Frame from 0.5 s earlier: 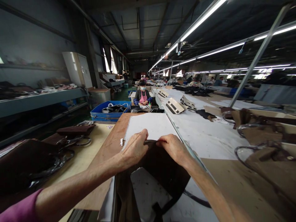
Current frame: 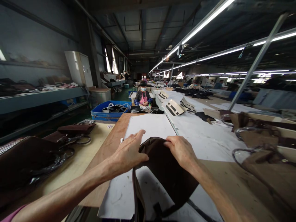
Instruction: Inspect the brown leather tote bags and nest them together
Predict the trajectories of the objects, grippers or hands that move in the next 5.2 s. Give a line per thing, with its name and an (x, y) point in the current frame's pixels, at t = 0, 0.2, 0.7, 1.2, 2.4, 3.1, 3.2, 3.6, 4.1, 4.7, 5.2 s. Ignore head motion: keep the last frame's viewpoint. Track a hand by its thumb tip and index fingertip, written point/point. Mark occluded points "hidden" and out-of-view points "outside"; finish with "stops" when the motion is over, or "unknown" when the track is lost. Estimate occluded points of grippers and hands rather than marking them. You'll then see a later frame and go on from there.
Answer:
brown leather tote bag: (162, 176) (166, 181) (166, 197) (170, 196) (172, 197) (170, 194) (169, 193) (171, 193) (172, 195) (174, 194) (174, 190)
left hand: (146, 160)/(145, 137) (147, 176)/(139, 142) (141, 153)/(152, 151) (156, 156)/(166, 151) (169, 152)/(171, 151) (170, 150)/(172, 151) (170, 150)/(171, 150) (167, 148)/(167, 151) (168, 149)/(168, 150) stops
right hand: (166, 144)/(166, 148) (171, 147)/(173, 155) (193, 163)/(195, 171) (195, 164)/(199, 173) (191, 158)/(195, 168) (181, 152)/(179, 156) (180, 152)/(179, 157) (175, 148)/(177, 152) (180, 151)/(180, 155) (217, 180)/(225, 198) (175, 149)/(176, 152)

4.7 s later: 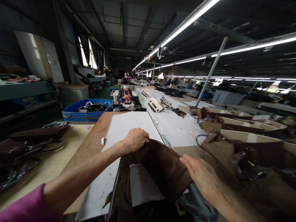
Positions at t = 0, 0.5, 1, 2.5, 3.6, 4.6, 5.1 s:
brown leather tote bag: (150, 176) (151, 173) (148, 174) (153, 176) (145, 174) stops
left hand: (147, 140)/(147, 142) (148, 140)/(146, 142) (125, 192)/(117, 153) (111, 156)/(112, 162) (127, 147)/(131, 139) (142, 140)/(144, 141) (142, 139)/(144, 140)
right hand: (181, 158)/(186, 169) (153, 139)/(153, 142) (149, 140)/(147, 141) (164, 144)/(167, 148) (159, 145)/(164, 151) stops

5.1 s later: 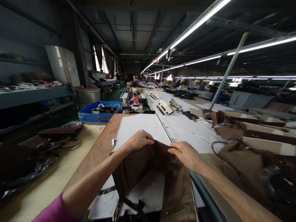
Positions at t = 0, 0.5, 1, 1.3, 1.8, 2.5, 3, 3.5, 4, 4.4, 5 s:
left hand: (153, 143)/(155, 144) (154, 143)/(156, 145) (155, 144)/(157, 146) (154, 144)/(157, 146) (141, 148)/(142, 152) (149, 144)/(148, 148) (148, 143)/(149, 148) (135, 148)/(134, 154) (135, 148)/(135, 154) (132, 147)/(132, 153) (120, 155)/(122, 156)
right hand: (170, 150)/(176, 156) (170, 148)/(172, 153) (165, 144)/(166, 150) (159, 144)/(155, 146) (158, 144)/(159, 150) (156, 144)/(157, 149) (153, 143)/(155, 148) (152, 142)/(158, 147) (144, 145)/(150, 149) (140, 146)/(144, 152) (138, 146)/(144, 152)

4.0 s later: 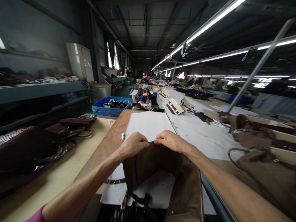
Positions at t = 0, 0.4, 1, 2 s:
brown leather tote bag: (163, 178) (164, 177) (164, 176) (167, 183)
left hand: (147, 145)/(146, 150) (144, 143)/(144, 149) (132, 149)/(134, 151) (136, 154)/(134, 160)
right hand: (156, 143)/(161, 147) (152, 144)/(155, 149) (150, 143)/(155, 149) (180, 147)/(183, 153)

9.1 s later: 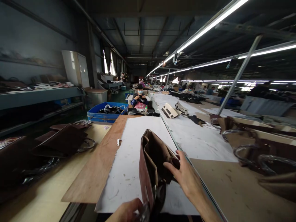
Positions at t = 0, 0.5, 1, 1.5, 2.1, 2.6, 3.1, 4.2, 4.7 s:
brown leather tote bag: (156, 170) (159, 170) (161, 171) (169, 184) (165, 178) (171, 180) (173, 183) (169, 182) (169, 180)
left hand: (147, 217)/(143, 218) (142, 160)/(133, 142) (142, 144)/(150, 130) (147, 158)/(157, 149) (144, 156)/(156, 152) (153, 151)/(164, 143) (171, 154)/(169, 155) (164, 149)/(164, 153) (165, 148)/(165, 151)
right hand: (169, 162)/(177, 151) (178, 167)/(171, 155) unknown

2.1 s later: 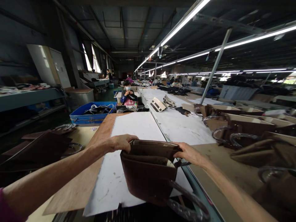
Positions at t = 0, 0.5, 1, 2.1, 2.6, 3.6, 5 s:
brown leather tote bag: (149, 170) (155, 170) (158, 173) (153, 173) (154, 171) (154, 170) (153, 174)
left hand: (128, 152)/(141, 147) (137, 146)/(147, 137) (154, 146)/(153, 147) (148, 143)/(148, 146) (149, 141)/(149, 144) (148, 141)/(149, 143) (148, 141)/(152, 141)
right hand: (177, 158)/(166, 150) (175, 158)/(168, 153) (172, 155)/(172, 154) (167, 146)/(166, 145) (167, 143)/(165, 143) (161, 140)/(160, 143) (169, 144)/(168, 147)

